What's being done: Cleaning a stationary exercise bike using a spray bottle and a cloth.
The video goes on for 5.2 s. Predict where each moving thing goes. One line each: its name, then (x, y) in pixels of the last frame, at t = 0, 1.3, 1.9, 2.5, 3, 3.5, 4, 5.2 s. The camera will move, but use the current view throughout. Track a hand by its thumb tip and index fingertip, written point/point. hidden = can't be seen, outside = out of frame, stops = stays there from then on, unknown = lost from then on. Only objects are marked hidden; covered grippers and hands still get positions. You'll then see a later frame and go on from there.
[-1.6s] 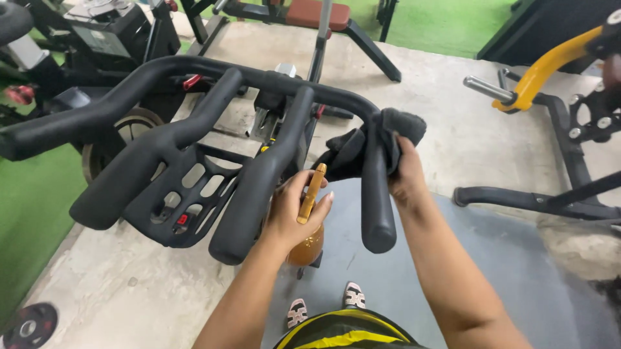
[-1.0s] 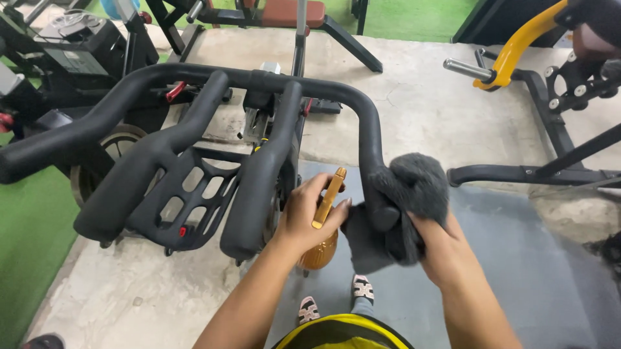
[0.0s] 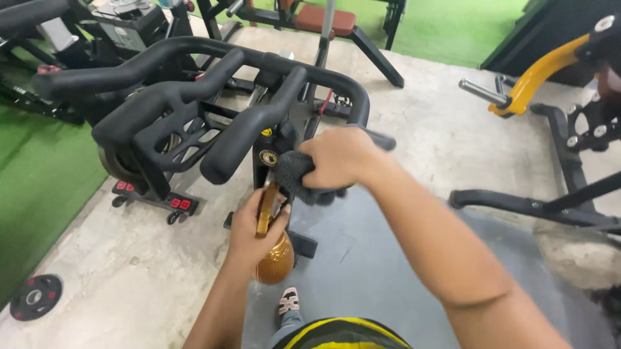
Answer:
amber spray bottle with gold nozzle: (271, 238) (219, 176) (209, 175) (232, 184) (217, 176) (218, 172) (222, 182) (221, 172)
dark gray cloth: (306, 176) (295, 104) (263, 74) (257, 96) (272, 107) (256, 101) (267, 123) (301, 109)
left hand: (288, 209)/(280, 197) (236, 148)/(232, 130) (229, 136)/(226, 119) (221, 160)/(219, 146) (207, 140)/(206, 126) (203, 154)/(201, 140) (204, 163)/(203, 148) (235, 140)/(227, 122)
right hand: (311, 183)/(314, 166) (302, 123)/(279, 121) (251, 80)/(267, 74) (262, 94)/(268, 101) (294, 93)/(285, 89) (273, 94)/(263, 93) (279, 109)/(274, 113) (275, 136)/(273, 137)

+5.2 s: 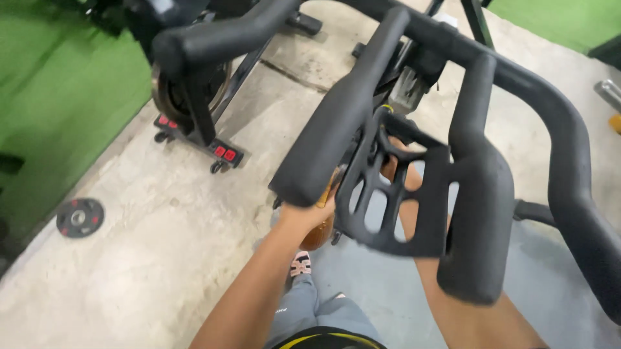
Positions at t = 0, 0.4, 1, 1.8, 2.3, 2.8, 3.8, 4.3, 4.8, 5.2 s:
amber spray bottle with gold nozzle: (318, 223) (301, 219) (258, 244) (229, 207) (239, 210) (262, 220) (255, 216) (256, 214) (252, 209) (251, 210)
dark gray cloth: (400, 131) (353, 177) (315, 179) (289, 85) (263, 102) (291, 149) (310, 173) (277, 142) (279, 185) (276, 116)
left hand: (338, 184)/(332, 159) (317, 196)/(301, 177) (274, 216)/(262, 201) (240, 193)/(231, 182) (250, 207)/(239, 196) (269, 220)/(266, 208) (264, 212)/(258, 199) (264, 209)/(256, 196) (260, 204)/(250, 193) (259, 206)/(249, 195)
right hand: (360, 157)/(355, 154) (362, 170)/(355, 166) (353, 162)/(324, 157) (291, 109)/(283, 92) (263, 127)/(262, 116) (283, 153)/(289, 141) (301, 177)/(307, 171) (266, 165)/(272, 141) (272, 192)/(265, 184) (266, 125)/(266, 114)

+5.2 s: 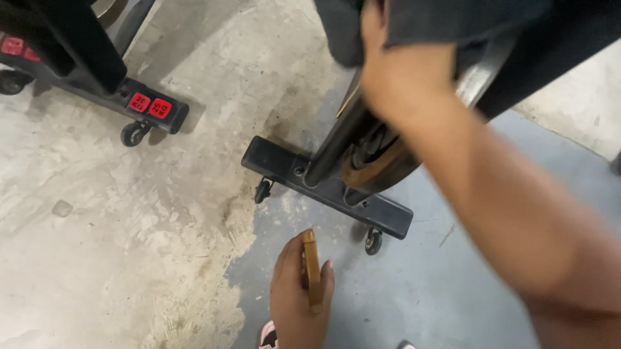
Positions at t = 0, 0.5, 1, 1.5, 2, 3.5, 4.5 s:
amber spray bottle with gold nozzle: (312, 276) (305, 275) (302, 269) (288, 274) (298, 274) (316, 279) (353, 287)
dark gray cloth: (408, 24) (318, 188) (308, 152) (278, 154) (292, 194) (312, 198) (379, 200)
left hand: (330, 264)/(302, 233) (321, 267)/(295, 238) (318, 260)/(291, 231) (309, 261)/(283, 231) (315, 267)/(291, 234) (334, 271)/(315, 237) (370, 281)/(356, 247)
right hand: (367, 48)/(368, 16) (321, 207)/(316, 191) (309, 186)/(302, 158) (284, 174)/(283, 143) (318, 214)/(303, 202) (329, 203)/(326, 186) (377, 219)/(376, 200)

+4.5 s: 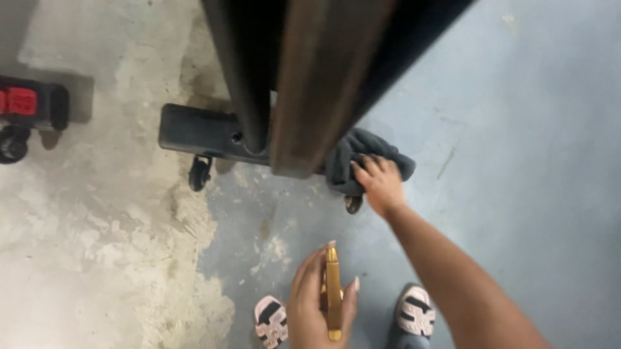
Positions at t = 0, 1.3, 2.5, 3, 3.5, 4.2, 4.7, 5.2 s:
amber spray bottle with gold nozzle: (332, 296) (345, 291) (320, 292) (297, 290) (294, 290) (291, 288) (285, 286) (294, 288)
dark gray cloth: (364, 160) (349, 158) (302, 166) (309, 165) (314, 154) (317, 143) (229, 134) (314, 169)
left hand: (351, 283)/(327, 244) (362, 282)/(337, 242) (333, 256)/(319, 254) (313, 266)/(290, 253) (312, 274)/(290, 252) (307, 268)/(286, 249) (300, 264)/(280, 249) (309, 268)/(287, 251)
right hand: (367, 182)/(359, 162) (345, 192)/(352, 167) (316, 200)/(317, 172) (317, 192)/(310, 178) (310, 174)/(335, 150) (321, 165)/(324, 140) (258, 160)/(250, 145) (341, 182)/(319, 164)

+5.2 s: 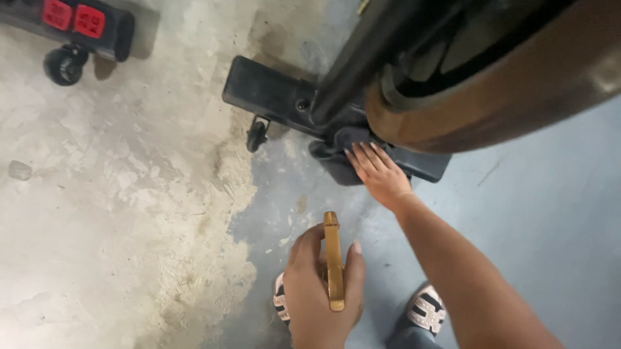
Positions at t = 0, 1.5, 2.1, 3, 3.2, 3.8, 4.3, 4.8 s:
amber spray bottle with gold nozzle: (334, 267) outside outside outside hidden hidden hidden hidden
dark gray cloth: (342, 155) (446, 216) (456, 224) (487, 278) outside hidden hidden hidden
left hand: (354, 249)/(328, 228) outside/(415, 320) outside outside unknown
right hand: (365, 174)/(348, 151) (449, 215)/(451, 196) (473, 211)/(468, 197) (550, 279)/(496, 262) outside unknown

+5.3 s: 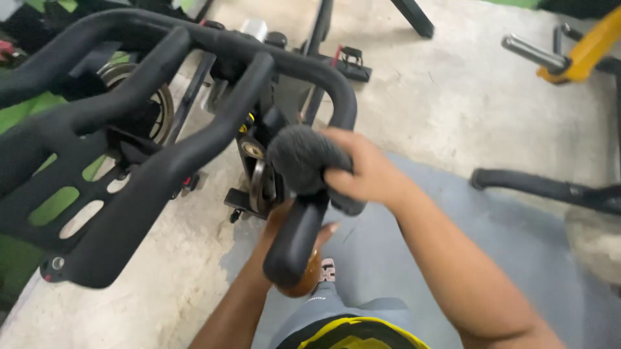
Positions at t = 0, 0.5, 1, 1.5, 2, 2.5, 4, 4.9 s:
amber spray bottle with gold nozzle: (306, 273) (333, 195) (365, 128) (355, 107) (308, 54) (305, 19) outside outside
dark gray cloth: (309, 163) (366, 91) (295, 41) (292, 37) outside (259, 37) (263, 21) (267, 51)
left hand: (335, 225)/(321, 206) (344, 162)/(327, 148) (370, 100)/(346, 96) (361, 76)/(342, 74) (316, 35)/(290, 43) outside/(284, 17) outside outside
right hand: (333, 172)/(308, 140) (391, 105)/(367, 72) (313, 64)/(285, 32) (314, 32)/(288, 19) outside (238, 37)/(232, 37) (272, 15)/(254, 14) (252, 62)/(252, 65)

